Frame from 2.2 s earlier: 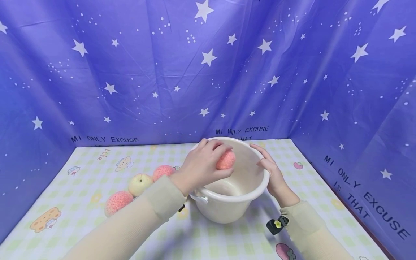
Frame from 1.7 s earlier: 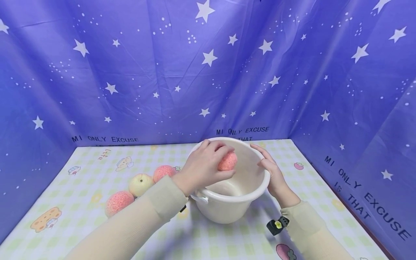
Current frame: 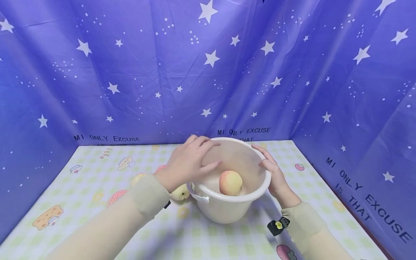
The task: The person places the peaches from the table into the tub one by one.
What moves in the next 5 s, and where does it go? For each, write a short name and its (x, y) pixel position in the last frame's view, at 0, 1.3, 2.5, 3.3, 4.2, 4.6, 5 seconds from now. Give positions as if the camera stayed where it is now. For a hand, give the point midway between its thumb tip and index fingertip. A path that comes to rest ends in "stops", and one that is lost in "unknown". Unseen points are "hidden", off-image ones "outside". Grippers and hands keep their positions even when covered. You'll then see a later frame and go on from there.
left hand: (225, 153) (201, 146) (190, 155) (187, 163) (189, 170) (190, 173) (193, 178)

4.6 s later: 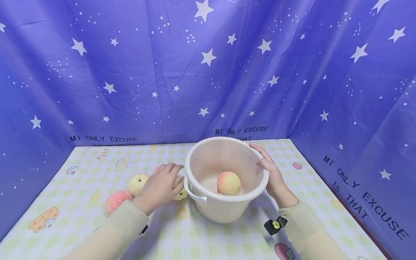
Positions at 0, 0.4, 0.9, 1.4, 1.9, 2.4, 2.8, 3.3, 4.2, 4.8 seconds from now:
left hand: (188, 173) (191, 178) (192, 185) (193, 187) (192, 192) (192, 197) (194, 191) (194, 191) (194, 192) (191, 189)

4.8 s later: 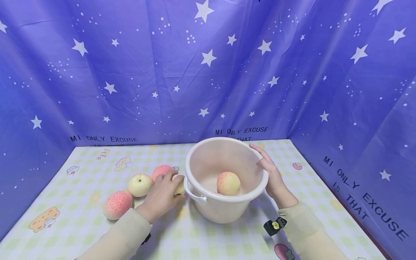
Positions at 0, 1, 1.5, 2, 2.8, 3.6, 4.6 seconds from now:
yellow peach with pink blush: (177, 186) (173, 177) (171, 173) (170, 167) (172, 163) (173, 158) (176, 153)
left hand: (190, 190) (186, 178) (185, 173) (182, 168) (185, 162) (187, 158) (190, 153)

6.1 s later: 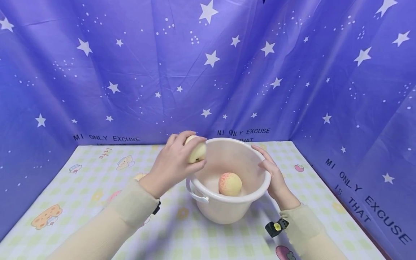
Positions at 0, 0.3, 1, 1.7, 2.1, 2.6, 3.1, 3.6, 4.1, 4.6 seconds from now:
yellow peach with pink blush: (196, 149) (199, 148) (210, 149) (217, 153) (219, 155) (221, 157) (222, 157) (224, 159) (225, 160) (216, 184)
left hand: (210, 151) (213, 150) (224, 153) (230, 155) (232, 158) (235, 160) (236, 159) (238, 161) (239, 162) (235, 161)

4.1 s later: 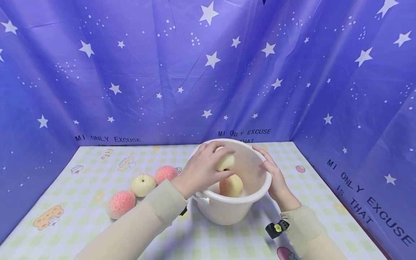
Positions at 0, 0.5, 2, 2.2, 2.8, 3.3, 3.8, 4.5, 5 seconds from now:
yellow peach with pink blush: (224, 160) (213, 183) stops
left hand: (239, 163) (236, 162) (212, 154) (209, 156) (193, 157) (176, 164) (160, 168) (144, 179) (140, 189)

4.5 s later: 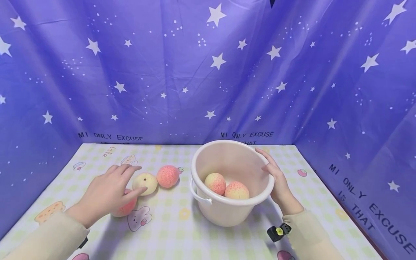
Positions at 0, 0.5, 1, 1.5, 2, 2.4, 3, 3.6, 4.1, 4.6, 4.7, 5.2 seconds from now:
speckled pink peach: (124, 207) (124, 207) (124, 207) (124, 207) (128, 201) (128, 201) (128, 201) (129, 201) (129, 200) (129, 199) (129, 199) (130, 196)
left hand: (147, 179) (143, 188) (140, 194) (140, 196) (140, 198) (140, 199) (140, 200) (139, 199) (137, 199) (137, 198) (137, 197) (138, 194)

